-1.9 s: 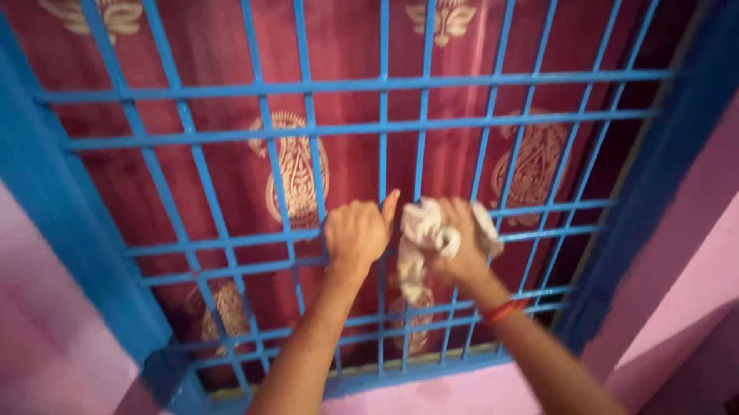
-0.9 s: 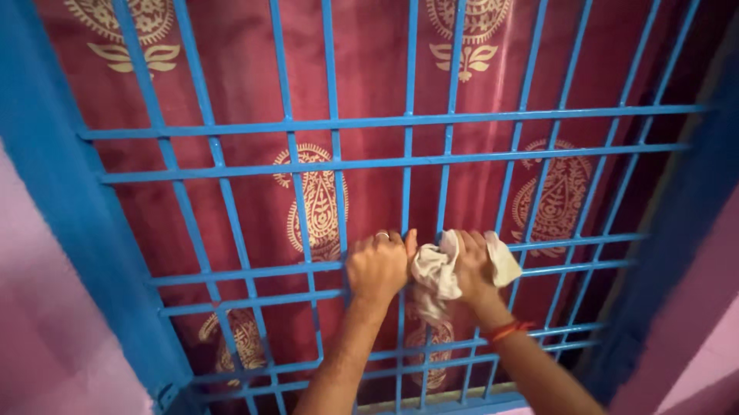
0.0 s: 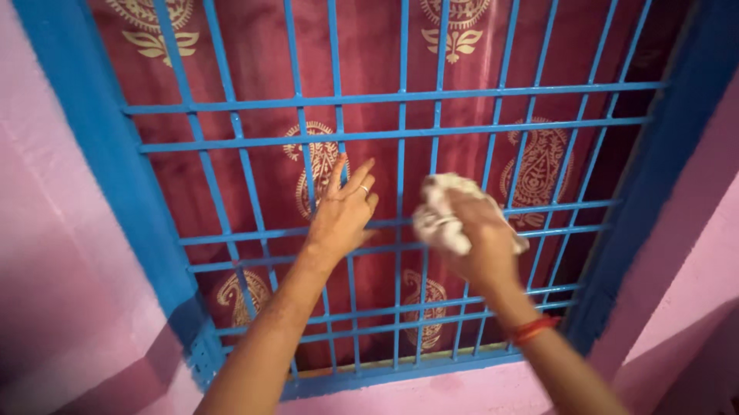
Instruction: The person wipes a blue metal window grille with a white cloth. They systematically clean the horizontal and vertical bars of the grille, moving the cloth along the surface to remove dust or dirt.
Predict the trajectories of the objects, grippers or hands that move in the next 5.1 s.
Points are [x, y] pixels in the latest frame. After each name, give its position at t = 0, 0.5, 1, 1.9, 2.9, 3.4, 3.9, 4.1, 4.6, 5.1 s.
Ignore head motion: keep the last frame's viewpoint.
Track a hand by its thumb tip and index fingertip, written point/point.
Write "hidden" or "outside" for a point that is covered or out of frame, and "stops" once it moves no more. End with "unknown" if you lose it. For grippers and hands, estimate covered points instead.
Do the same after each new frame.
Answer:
white cloth: [453, 214] [433, 225] [445, 246] [495, 239] [436, 303] [420, 278] [434, 309] [446, 299] [443, 299] [446, 293]
left hand: [371, 215]/[371, 201] [371, 229]/[364, 222] [387, 220]/[366, 219] [402, 260]/[398, 235] [406, 278]/[396, 289] [398, 293]/[394, 293] [414, 289]/[391, 300] [421, 309]/[391, 308] [421, 308]/[396, 304] [422, 307]/[388, 308]
right hand: [439, 240]/[437, 204] [426, 250]/[417, 214] [452, 262]/[444, 223] [487, 275]/[496, 233] [418, 312]/[422, 301] [430, 274]/[431, 252] [437, 321]/[436, 300] [453, 319]/[441, 292] [446, 322]/[440, 296] [445, 319]/[442, 301]

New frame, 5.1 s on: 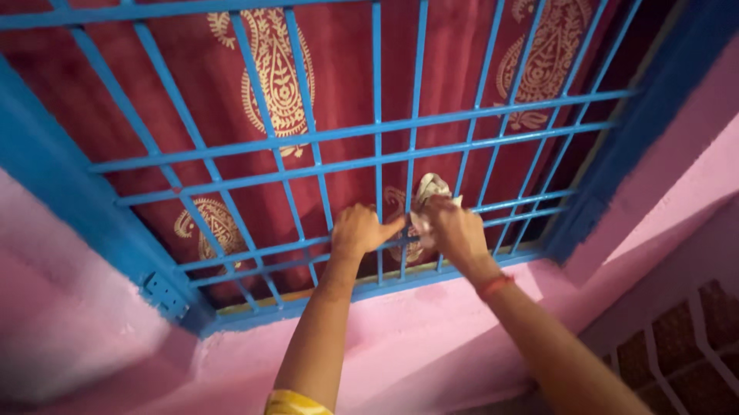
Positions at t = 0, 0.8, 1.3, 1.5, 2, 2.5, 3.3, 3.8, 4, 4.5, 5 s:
white cloth: [431, 205] [438, 237] [437, 226] [435, 215] [443, 248] [433, 248] [423, 220] [415, 232] [414, 224] [434, 250] [440, 250]
right hand: [429, 231]/[427, 213] [416, 236]/[423, 224] [414, 247]/[420, 207] [414, 259]/[422, 206] [417, 242]/[414, 214] [404, 237]/[416, 225] [389, 241]/[410, 221] [396, 247]/[411, 210] [402, 240]/[407, 209] [408, 219]/[410, 227] [439, 260]/[430, 226]

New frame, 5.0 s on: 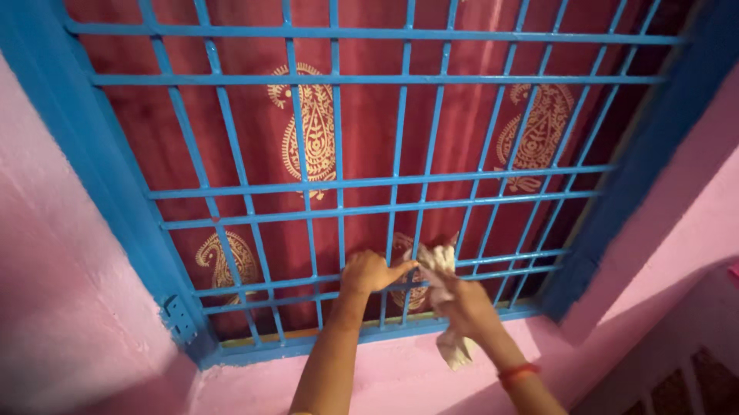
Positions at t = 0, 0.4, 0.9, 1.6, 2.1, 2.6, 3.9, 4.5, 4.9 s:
white cloth: [447, 295] [448, 251] [441, 250] [443, 247] [445, 237] [451, 231] [446, 230] [447, 259] [442, 264]
left hand: [414, 263]/[379, 269] [415, 270]/[381, 263] [414, 265]/[378, 267] [410, 269]/[383, 266] [411, 270]/[387, 259] [414, 272]/[382, 264] [411, 267]/[387, 257] [404, 275]/[388, 266] [398, 272]/[391, 262]
right hand: [445, 304]/[437, 271] [453, 241]/[454, 230] [441, 241]/[438, 230] [444, 251]/[441, 235] [443, 241]/[436, 227] [459, 222]/[466, 202] [448, 225]/[459, 212] [440, 268]/[464, 237] [412, 294]/[424, 255]

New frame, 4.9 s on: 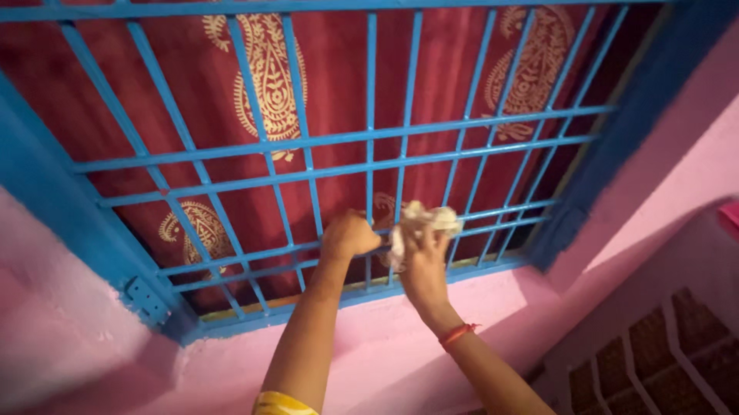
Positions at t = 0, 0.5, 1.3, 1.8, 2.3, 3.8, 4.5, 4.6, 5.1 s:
white cloth: [423, 228] [406, 249] [422, 246] [406, 239] [415, 248] [429, 253] [421, 242] [418, 241] [409, 259]
left hand: [378, 238]/[370, 227] [366, 237]/[362, 229] [378, 243]/[365, 233] [365, 229]/[361, 225] [370, 236]/[364, 226] [376, 243]/[363, 230] stops
right hand: [393, 261]/[404, 221] [395, 261]/[410, 214] [392, 254]/[405, 213] [376, 232]/[396, 209] [385, 244]/[403, 232] [402, 253]/[398, 233] [403, 269]/[408, 223] [407, 278]/[412, 231] [390, 279]/[396, 243]

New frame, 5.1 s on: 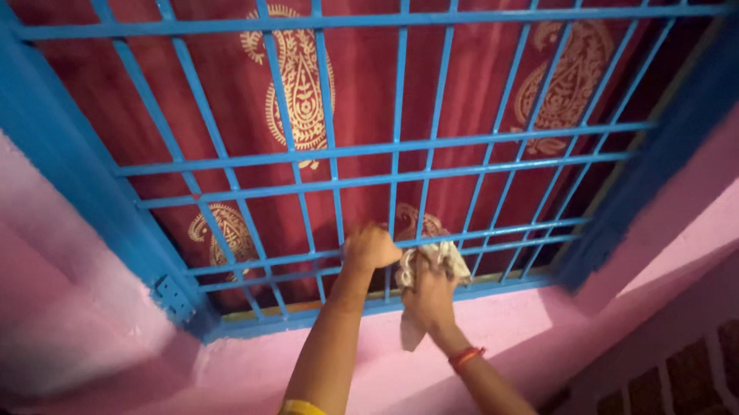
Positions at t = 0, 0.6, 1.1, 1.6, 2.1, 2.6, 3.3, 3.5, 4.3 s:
white cloth: [430, 270] [439, 269] [441, 260] [448, 259] [444, 267] [437, 267] [441, 259] [444, 262] [448, 272]
right hand: [409, 289]/[416, 252] [420, 288]/[418, 251] [426, 274]/[418, 248] [430, 269]/[423, 239] [417, 258]/[417, 244] [413, 269]/[418, 238] [417, 268]/[423, 238] [421, 290]/[423, 245] [416, 268]/[422, 247]

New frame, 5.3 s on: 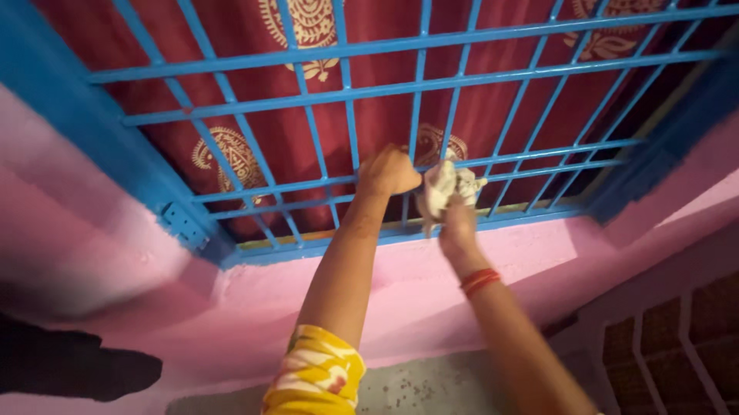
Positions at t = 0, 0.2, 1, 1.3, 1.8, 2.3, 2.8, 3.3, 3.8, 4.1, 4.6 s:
white cloth: [448, 190] [462, 196] [453, 189] [436, 197] [453, 189] [450, 202] [479, 175] [477, 178] [481, 186] [474, 172] [480, 179]
left hand: [413, 174]/[412, 162] [410, 177]/[402, 157] [413, 173]/[401, 160] [410, 176]/[404, 162] [411, 181]/[404, 160] [410, 179]/[404, 165] [417, 179]/[399, 168] [414, 175]/[400, 167] [408, 178]/[399, 167] [415, 177]/[398, 165] [412, 172]/[394, 170]
right hand: [453, 190]/[444, 180] [477, 183]/[467, 171] [465, 186]/[455, 173] [449, 188]/[440, 179] [470, 184]/[458, 175] [457, 194]/[469, 182] [441, 179]/[446, 152] [446, 184]/[452, 153] [444, 178]/[450, 172] [449, 176]/[445, 151] [447, 166]/[449, 157]

